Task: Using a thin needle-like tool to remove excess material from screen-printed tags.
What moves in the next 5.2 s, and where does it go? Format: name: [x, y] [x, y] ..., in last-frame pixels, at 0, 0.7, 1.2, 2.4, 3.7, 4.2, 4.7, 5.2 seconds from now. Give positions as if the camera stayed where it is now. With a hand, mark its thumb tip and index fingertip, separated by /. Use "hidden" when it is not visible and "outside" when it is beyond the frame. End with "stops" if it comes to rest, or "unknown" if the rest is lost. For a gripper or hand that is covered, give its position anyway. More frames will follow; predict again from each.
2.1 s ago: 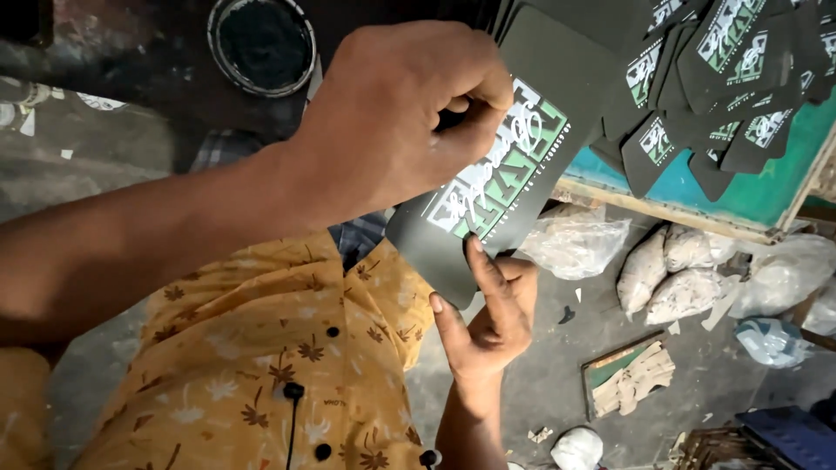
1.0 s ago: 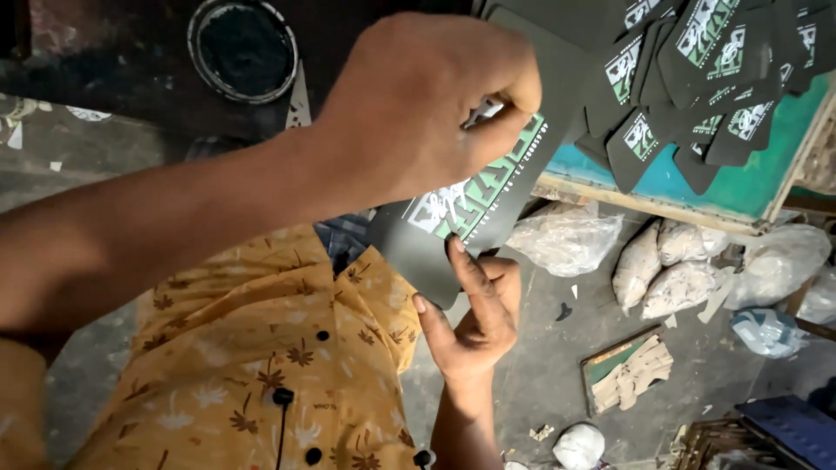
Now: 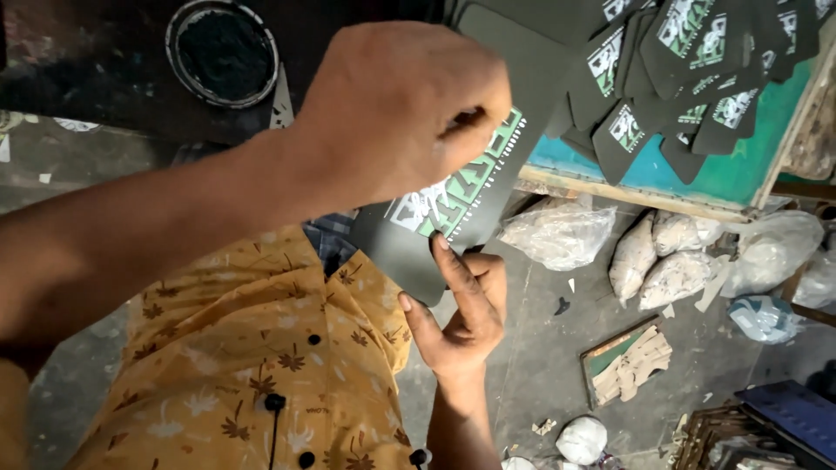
thin metal needle: [509, 115] hidden hidden hidden [429, 120] [420, 130] stops
dark tag with white and green print: [464, 183] outside [735, 31] stops
dark tag with white and green print: [525, 59] [525, 59] [525, 59] [449, 110] [452, 133] stops
left hand: [488, 110]/[476, 110] [251, 40]/[247, 34] [187, 77]/[173, 63] [222, 93]/[213, 88] [412, 121]/[400, 122] [409, 122]/[394, 123] [413, 121]/[396, 121] [409, 119]/[390, 126]
right hand: [402, 294]/[443, 243] outside [445, 240]/[486, 190] [466, 234]/[461, 206] [443, 242]/[435, 214] stops

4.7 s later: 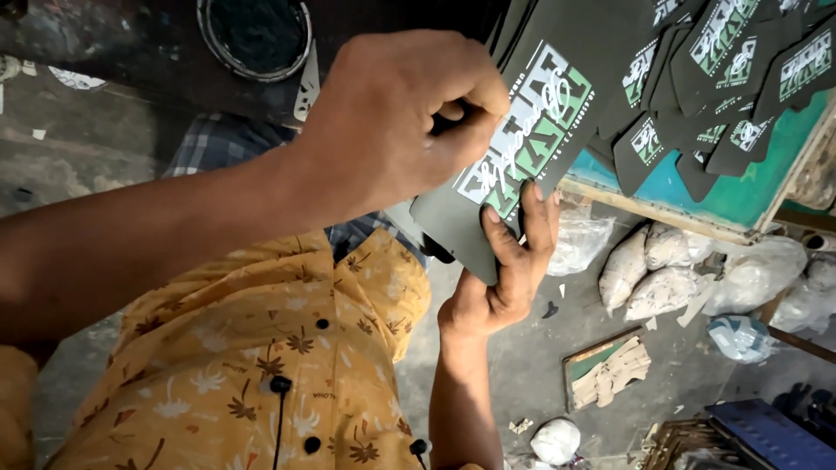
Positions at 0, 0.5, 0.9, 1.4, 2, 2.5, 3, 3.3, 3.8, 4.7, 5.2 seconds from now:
thin metal needle: [507, 116] [508, 120] [507, 124] [508, 115] [504, 118] [490, 166] [487, 168] [486, 166] [486, 174] [480, 173] [480, 159]
dark tag with white and green print: [526, 131] [528, 128] [525, 128] [525, 130] [522, 127] [532, 116] stops
left hand: [496, 116]/[484, 113] [492, 113]/[476, 118] [489, 117]/[474, 122] [492, 118]/[480, 118] [486, 120]/[477, 120] [473, 176]/[466, 169] [473, 166]/[465, 165] [472, 167]/[464, 166] [470, 173]/[464, 170] [468, 168]/[460, 168] [468, 170]/[455, 167]

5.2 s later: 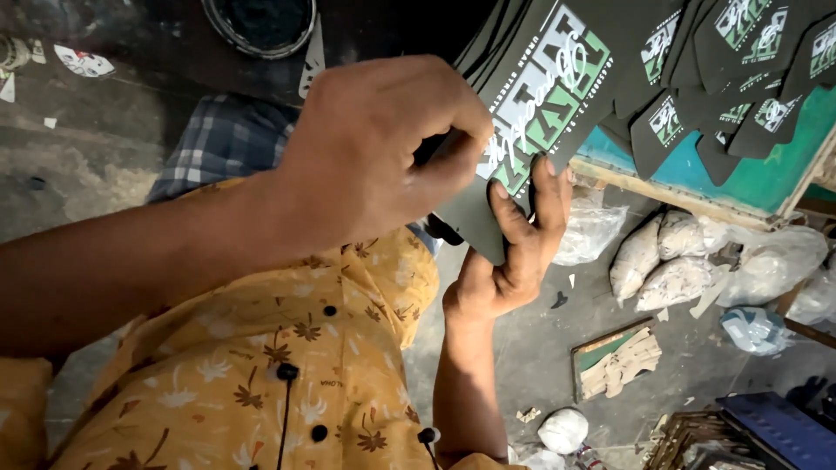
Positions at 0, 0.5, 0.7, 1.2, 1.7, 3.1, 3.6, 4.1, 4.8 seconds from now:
thin metal needle: [494, 137] hidden hidden hidden [430, 126] [501, 123] [501, 120] [502, 123] [498, 144]
dark tag with white and green print: [545, 95] [539, 112] [540, 118] [531, 119] [536, 109] [541, 98] stops
right hand: [491, 228]/[492, 189] [489, 229]/[495, 199] [491, 228]/[490, 205] [493, 233]/[485, 207] [488, 226]/[494, 198] [492, 225]/[489, 190] stops

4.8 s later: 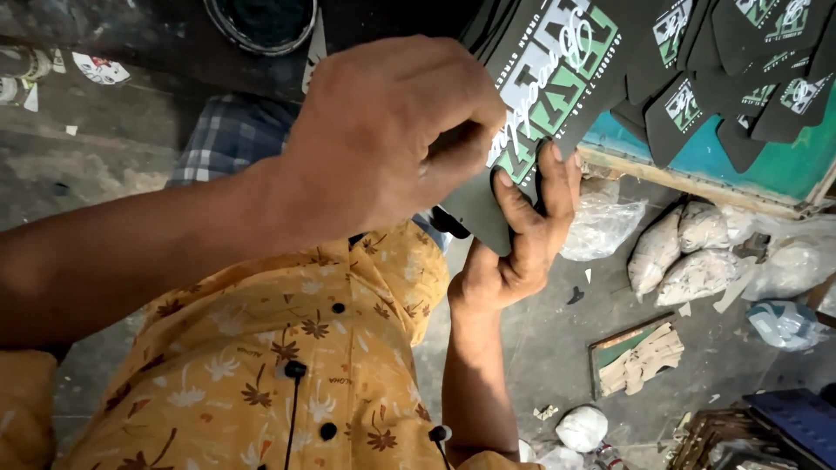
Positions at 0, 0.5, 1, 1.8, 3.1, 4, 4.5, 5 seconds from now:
thin metal needle: [504, 129] [506, 128] hidden hidden [545, 65] [451, 5] [393, 50] [292, 3]
dark tag with white and green print: [550, 82] [551, 82] [549, 88] [542, 92] [516, 130] [706, 82] [665, 56] [665, 56]
right hand: [497, 220]/[496, 177] [499, 216]/[496, 178] [495, 207]/[494, 183] [498, 226]/[490, 191] [463, 232]/[465, 216] outside [628, 201]/[722, 151] [538, 199]/[560, 159]

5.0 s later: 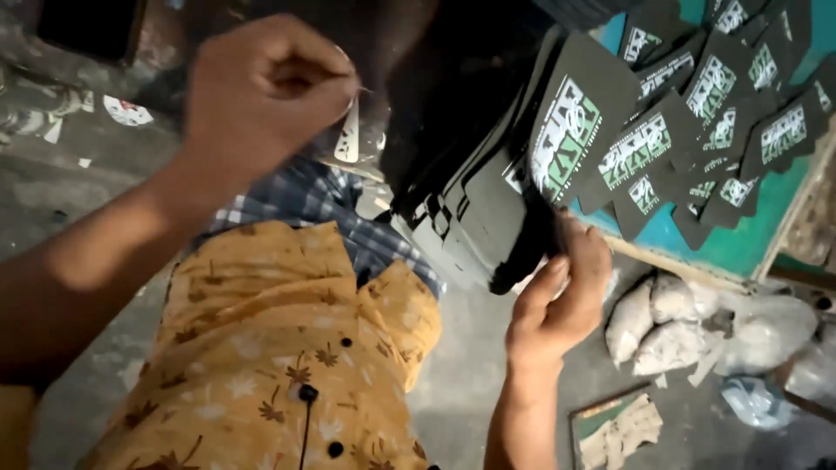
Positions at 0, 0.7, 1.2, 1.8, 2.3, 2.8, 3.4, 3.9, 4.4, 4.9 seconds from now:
thin metal needle: [364, 89] hidden hidden [344, 79] [421, 104] hidden hidden hidden hidden [416, 140]
dark tag with white and green print: [564, 137] [524, 164] [524, 158] [518, 164] [530, 166] [528, 164] [526, 164] [528, 162] [526, 158] [533, 164]
left hand: [348, 86]/[341, 81] [298, 75]/[294, 64] [325, 88]/[325, 77] [336, 78]/[329, 72] [403, 90]/[398, 83] [336, 138]/[332, 129] [338, 137]/[332, 131] [336, 138]/[329, 135] [336, 135]/[328, 131] [400, 134]/[387, 128]
right hand: [538, 247]/[556, 217] [493, 270]/[504, 233] [498, 249]/[499, 224] [495, 268]/[496, 230] [497, 261]/[500, 230] [493, 261]/[495, 230] [496, 253]/[496, 230] [496, 258]/[496, 230] [498, 255]/[499, 227] [496, 265]/[498, 231]

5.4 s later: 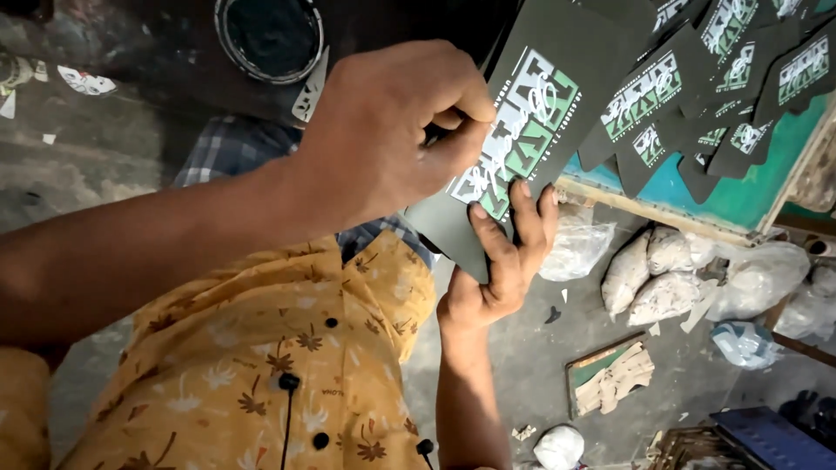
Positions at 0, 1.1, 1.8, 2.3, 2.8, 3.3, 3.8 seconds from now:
thin metal needle: [495, 124] [493, 135] [489, 137] [488, 141] [490, 136] [496, 127] [489, 139]

